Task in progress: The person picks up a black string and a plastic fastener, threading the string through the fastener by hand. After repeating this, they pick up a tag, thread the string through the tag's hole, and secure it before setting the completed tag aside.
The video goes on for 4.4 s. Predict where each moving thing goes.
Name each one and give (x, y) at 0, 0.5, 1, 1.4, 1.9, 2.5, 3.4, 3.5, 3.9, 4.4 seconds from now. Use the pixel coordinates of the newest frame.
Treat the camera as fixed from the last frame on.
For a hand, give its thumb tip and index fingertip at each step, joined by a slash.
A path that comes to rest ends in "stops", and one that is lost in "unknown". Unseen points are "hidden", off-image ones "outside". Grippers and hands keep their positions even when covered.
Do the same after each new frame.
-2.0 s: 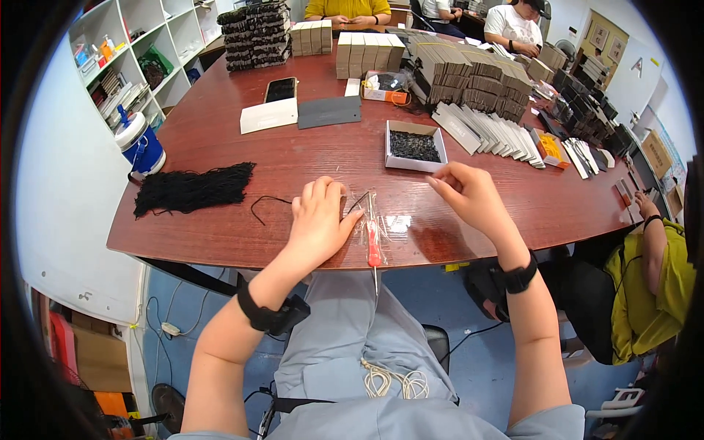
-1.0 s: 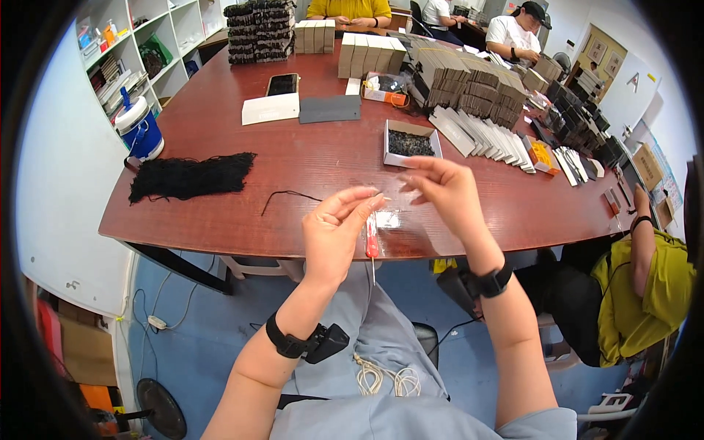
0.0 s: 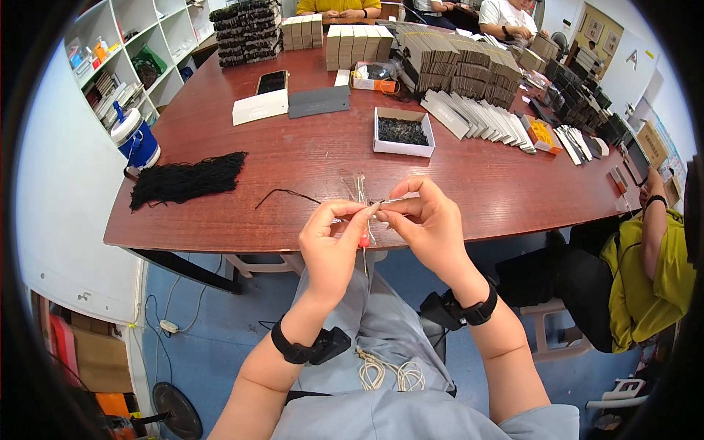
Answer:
black string: (312, 199) (312, 238) (309, 269) (317, 288) (345, 324) (357, 300) (365, 293) (364, 289) (361, 290) (362, 299)
small black fastener: (380, 202) (320, 274) hidden hidden hidden hidden hidden hidden hidden hidden
left hand: (366, 213)/(364, 210) (306, 270)/(303, 277) (282, 281)/(293, 279) (302, 264)/(309, 266) (348, 309)/(346, 308) (345, 292)/(347, 290) (352, 291)/(347, 288) (352, 290)/(347, 286) (358, 296)/(361, 286) (362, 306)/(361, 276)
right hand: (387, 211)/(397, 195) (355, 311)/(353, 310) (313, 288)/(304, 292) (332, 321)/(326, 317) (363, 301)/(352, 291) (373, 294)/(365, 285) (372, 297)/(362, 283) (371, 295)/(362, 280) (394, 278)/(383, 277) (382, 283)/(381, 281)

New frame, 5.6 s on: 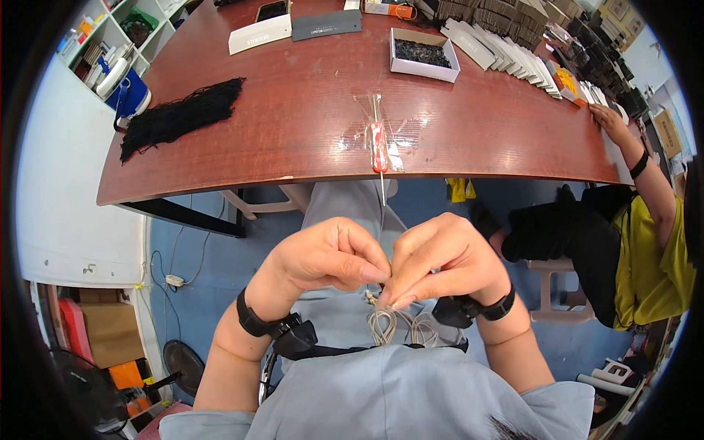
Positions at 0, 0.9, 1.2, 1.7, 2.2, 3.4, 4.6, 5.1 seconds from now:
black string: (385, 285) (414, 232) (422, 237) (412, 224) (411, 210) (406, 214) (416, 210) (415, 208)
left hand: (374, 275)/(385, 279) (391, 240)/(396, 230) (387, 249)/(400, 236) (378, 234)/(398, 217) (386, 223)/(394, 207) (386, 220)/(401, 203) (390, 216)/(408, 202) (391, 222)/(402, 206)
right hand: (405, 296)/(394, 291) (432, 223)/(407, 213) (447, 188)/(411, 192) (420, 216)/(409, 194) (434, 206)/(413, 184) (413, 222)/(421, 206) (422, 220)/(432, 204) (418, 204)/(392, 192)

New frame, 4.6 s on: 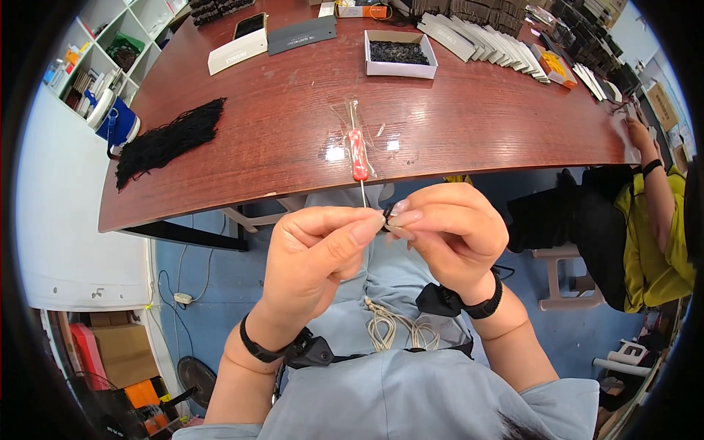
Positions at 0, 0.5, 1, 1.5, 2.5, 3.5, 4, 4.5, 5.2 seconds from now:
black string: (387, 219) (388, 217) (388, 220) (390, 219) (367, 240) (359, 252) (375, 209) (414, 227) (417, 231)
left hand: (360, 228)/(379, 212) (363, 233)/(374, 216) (360, 229)/(363, 207) (354, 242)/(371, 207) (341, 276)/(366, 214) (329, 235)/(337, 179) (336, 137)/(338, 102) (235, 62)/(236, 59) (228, 53)/(228, 52)
right hand: (398, 228)/(403, 212) (391, 212)/(365, 202) (397, 224)/(379, 199) (407, 213)/(387, 197) (400, 215)/(370, 197) (394, 272)/(391, 271) (376, 242)/(366, 256) (416, 238)/(405, 260) (417, 239)/(407, 259)

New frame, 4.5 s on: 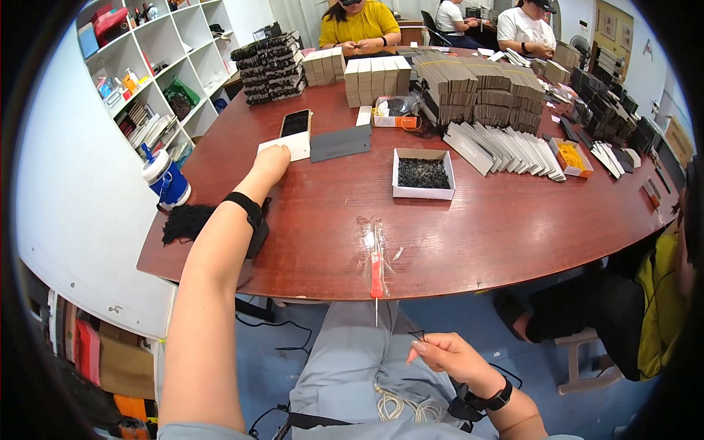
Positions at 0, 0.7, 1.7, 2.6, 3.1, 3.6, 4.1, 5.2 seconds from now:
black string: (418, 334) (421, 337) (422, 342) (407, 352) (379, 348) (397, 309) (389, 336) (411, 323)
white paper tag: (286, 146) (284, 138) (329, 270) (379, 325) (379, 303) (382, 303) (389, 347) (379, 361)
left hand: (279, 158)/(280, 154) (274, 150)/(273, 148) (337, 276)/(346, 261) (378, 332)/(387, 325) (378, 312)/(389, 304) (376, 313)/(387, 305) (372, 350)/(382, 340) (374, 363)/(389, 359)
right hand: (418, 344)/(407, 361) (420, 344)/(409, 359) (420, 350)/(410, 365) (408, 360)/(397, 376) (382, 365)/(379, 372) (408, 316)/(404, 324) (399, 328)/(390, 327) (462, 302)/(439, 301)

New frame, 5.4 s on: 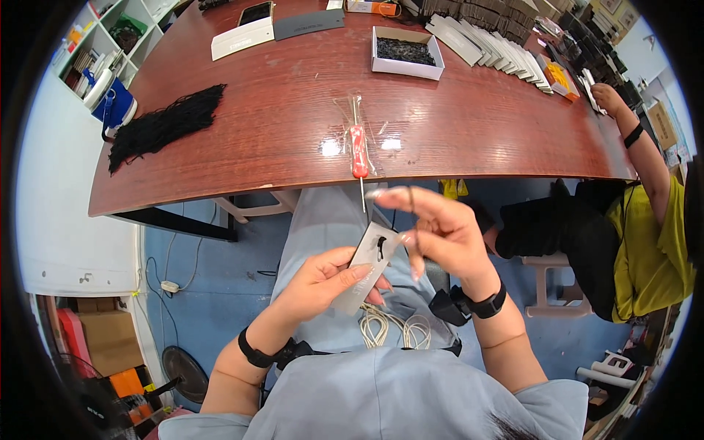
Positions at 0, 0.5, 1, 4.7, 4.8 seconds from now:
black string: (396, 218) (417, 217) (408, 268) hidden hidden
white paper tag: (365, 266) (363, 286) (369, 309) hidden hidden
left hand: (365, 269)/(383, 261) (362, 290)/(378, 286) (362, 308)/(377, 302) (356, 75)/(363, 75) (349, 82)/(355, 79)
right hand: (410, 242)/(389, 197) (449, 177)/(451, 177) (481, 138)/(486, 138) (544, 178)/(556, 167) (446, 69)/(458, 59)

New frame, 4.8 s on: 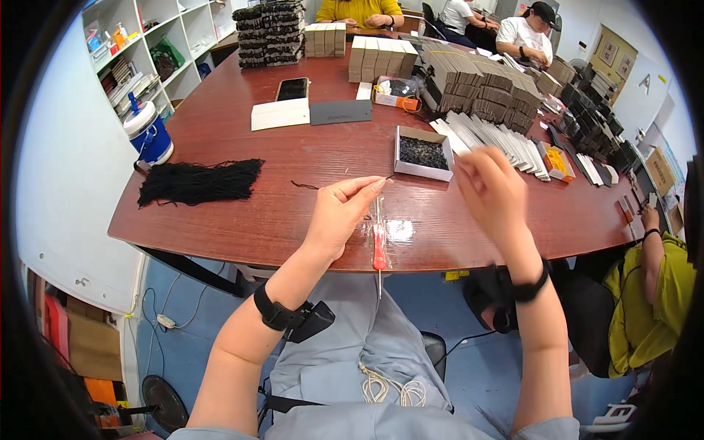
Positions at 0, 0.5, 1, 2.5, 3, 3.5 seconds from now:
black string: (315, 187) (331, 190) (331, 191) (343, 231) (343, 234) (343, 237)
left hand: (382, 186)/(386, 181) (382, 194)/(388, 188) (381, 191)/(386, 185) (385, 245)/(395, 229) (387, 245)/(389, 230) (390, 249)/(390, 243)
right hand: (461, 184)/(471, 175) (427, 152)/(431, 149) (431, 144)/(432, 141) (420, 224)/(406, 208) (416, 230)/(404, 212) (411, 237)/(396, 221)

